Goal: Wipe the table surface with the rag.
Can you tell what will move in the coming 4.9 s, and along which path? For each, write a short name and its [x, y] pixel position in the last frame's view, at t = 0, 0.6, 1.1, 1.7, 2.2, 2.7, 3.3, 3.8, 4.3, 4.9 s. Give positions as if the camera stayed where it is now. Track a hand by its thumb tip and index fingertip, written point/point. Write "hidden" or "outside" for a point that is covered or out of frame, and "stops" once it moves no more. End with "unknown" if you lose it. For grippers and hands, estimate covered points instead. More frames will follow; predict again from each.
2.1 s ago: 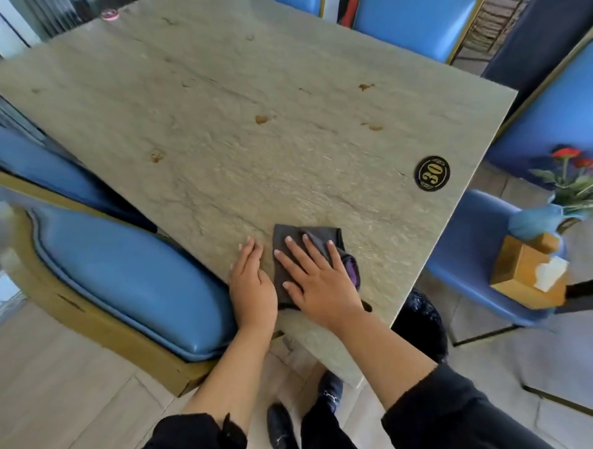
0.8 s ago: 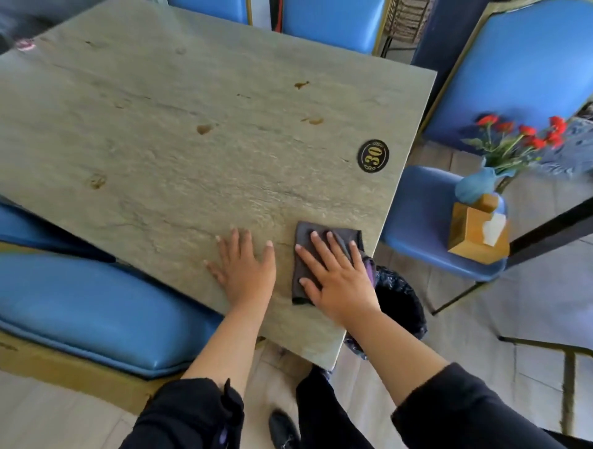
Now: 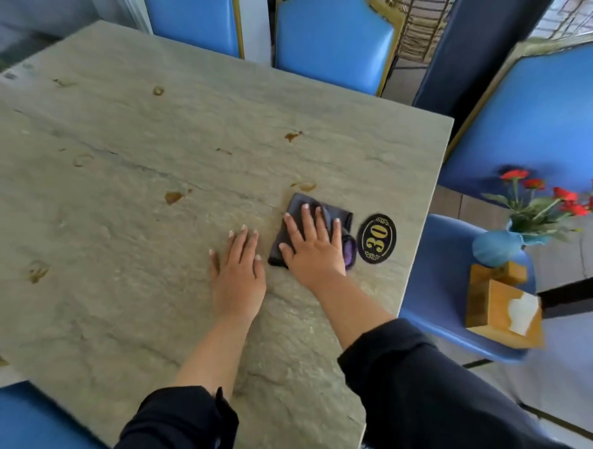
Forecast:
dark gray folded rag: [313, 233] [300, 225] [316, 250] [324, 197] [324, 148] [298, 158] [278, 189] [248, 189] [210, 215] [183, 297]
left hand: [255, 258]/[253, 234] [243, 248]/[239, 224] [358, 251]/[348, 225] [357, 206]/[355, 184] [350, 153]/[355, 133] [324, 159]/[319, 137] [303, 194]/[301, 170] [275, 191]/[269, 168] [238, 219]/[236, 193] [216, 304]/[216, 267]
right hand: [283, 241]/[290, 212] [272, 232]/[273, 205] [385, 226]/[381, 201] [378, 203]/[383, 178] [365, 175]/[371, 146] [353, 168]/[360, 146] [343, 173]/[348, 151] [325, 207]/[326, 178] [306, 256]/[305, 232] [300, 347]/[306, 314]

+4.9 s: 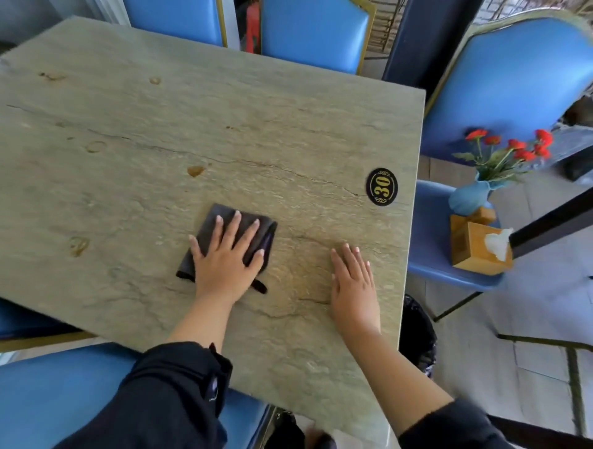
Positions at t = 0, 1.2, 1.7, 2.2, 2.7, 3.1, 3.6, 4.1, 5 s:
dark gray folded rag: [229, 248] [282, 298] [206, 262] [197, 246] [207, 187] [211, 191] [221, 162] [216, 143] [165, 178]
left hand: [259, 250]/[254, 220] [230, 274]/[233, 242] [156, 240]/[170, 216] [146, 224]/[157, 203] [134, 188]/[144, 171] [143, 168]/[159, 152] [167, 140]/[176, 126] [159, 138]/[164, 120] [110, 180]/[129, 164]
right hand: [338, 272]/[338, 247] [278, 297]/[282, 264] [175, 262]/[185, 232] [168, 241]/[183, 214] [184, 176]/[208, 163] [195, 179]/[218, 165] [204, 149]/[228, 138] [200, 135]/[213, 120] [146, 166]/[168, 150]

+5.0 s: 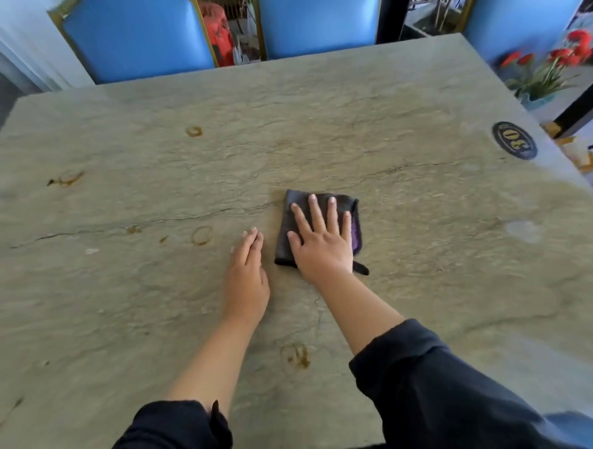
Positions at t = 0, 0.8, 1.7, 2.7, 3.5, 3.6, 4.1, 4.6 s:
dark gray folded rag: [318, 231] [315, 298] [298, 347] [218, 369] [217, 262] [208, 276] [167, 321] [168, 346]
left hand: [254, 263]/[259, 235] [285, 269]/[284, 246] [318, 374]/[336, 336] [230, 396]/[260, 378] [245, 269]/[251, 238] [239, 288]/[247, 256] [199, 340]/[206, 303] [200, 364]/[208, 324]
right hand: [292, 228]/[299, 199] [325, 286]/[323, 253] [406, 293]/[417, 264] [312, 307]/[315, 285] [298, 279]/[310, 243] [264, 278]/[280, 245] [262, 282]/[269, 244] [261, 310]/[260, 275]

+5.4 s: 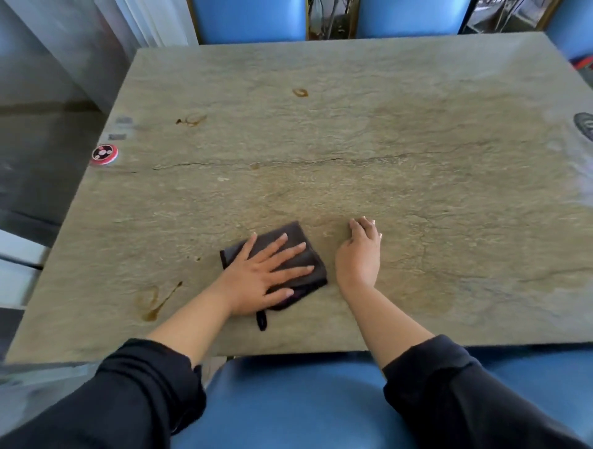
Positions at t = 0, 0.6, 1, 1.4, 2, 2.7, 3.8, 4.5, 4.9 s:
dark gray folded rag: [273, 267] [268, 241] [296, 217] [259, 188] [312, 162] [321, 130] [296, 93] [264, 100] [239, 109]
left hand: [290, 287]/[308, 264] [231, 212]/[234, 188] [229, 209]/[232, 185] [226, 159]/[235, 149] [275, 142]/[281, 126] [269, 118]/[273, 101] [310, 93]/[319, 80] [278, 101]/[286, 86] [253, 111]/[257, 93]
right hand: [359, 242]/[354, 219] [273, 234]/[282, 211] [277, 208]/[306, 193] [240, 189]/[249, 170] [294, 158]/[309, 139] [304, 127]/[315, 111] [336, 135]/[351, 116] [293, 124]/[305, 102] [285, 122]/[297, 103]

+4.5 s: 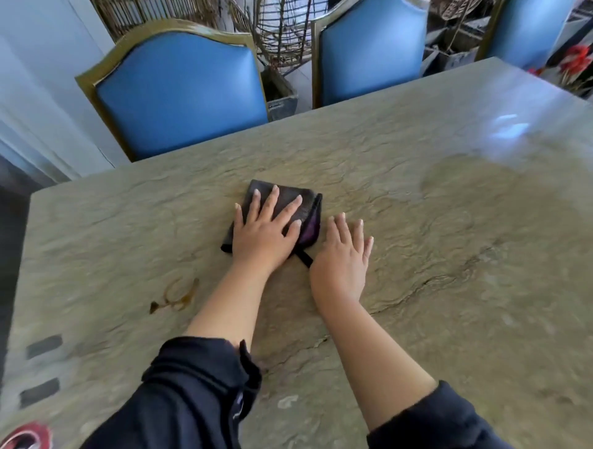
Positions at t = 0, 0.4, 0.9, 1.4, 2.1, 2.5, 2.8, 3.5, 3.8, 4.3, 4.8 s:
dark gray folded rag: [273, 219] [247, 249] [243, 282] [248, 303] [196, 244] [142, 301] [172, 312] outside [217, 379] [240, 406] outside
left hand: [297, 217]/[298, 192] [272, 246]/[266, 217] [270, 283]/[265, 249] [120, 349]/[102, 324] [101, 363]/[87, 324] [89, 368]/[66, 337] [72, 374]/[73, 336] outside outside outside outside
right hand: [336, 246]/[340, 210] [325, 247]/[329, 214] [317, 273]/[318, 235] [217, 313]/[244, 271] [162, 257]/[171, 225] [114, 326]/[103, 292] [130, 335]/[138, 293] outside [170, 409]/[181, 352] [204, 442]/[200, 383] outside

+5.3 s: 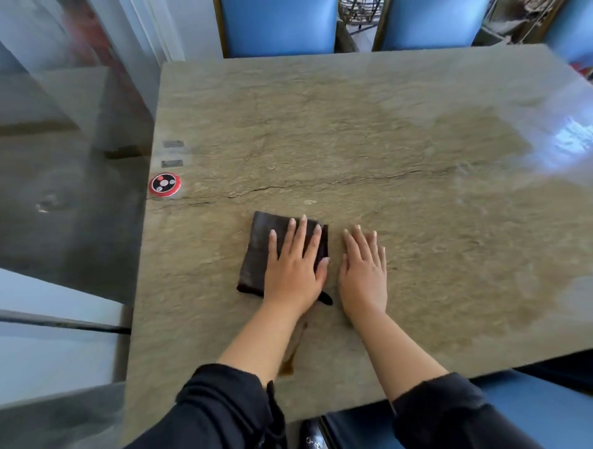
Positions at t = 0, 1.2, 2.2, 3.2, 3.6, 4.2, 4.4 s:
dark gray folded rag: [284, 256] [195, 344] [281, 329] [247, 326] [281, 344] [359, 343] [365, 329]
left hand: [322, 258]/[316, 229] [234, 333]/[212, 295] [315, 326]/[297, 287] [281, 329]/[280, 289] [280, 326]/[283, 293] [291, 316]/[279, 282] [308, 317]/[297, 284]
right hand: [348, 252]/[350, 228] [346, 268]/[348, 237] [367, 287]/[354, 255] [381, 278]/[364, 254] [326, 304]/[315, 274] [335, 375]/[321, 318] [333, 357]/[327, 302]

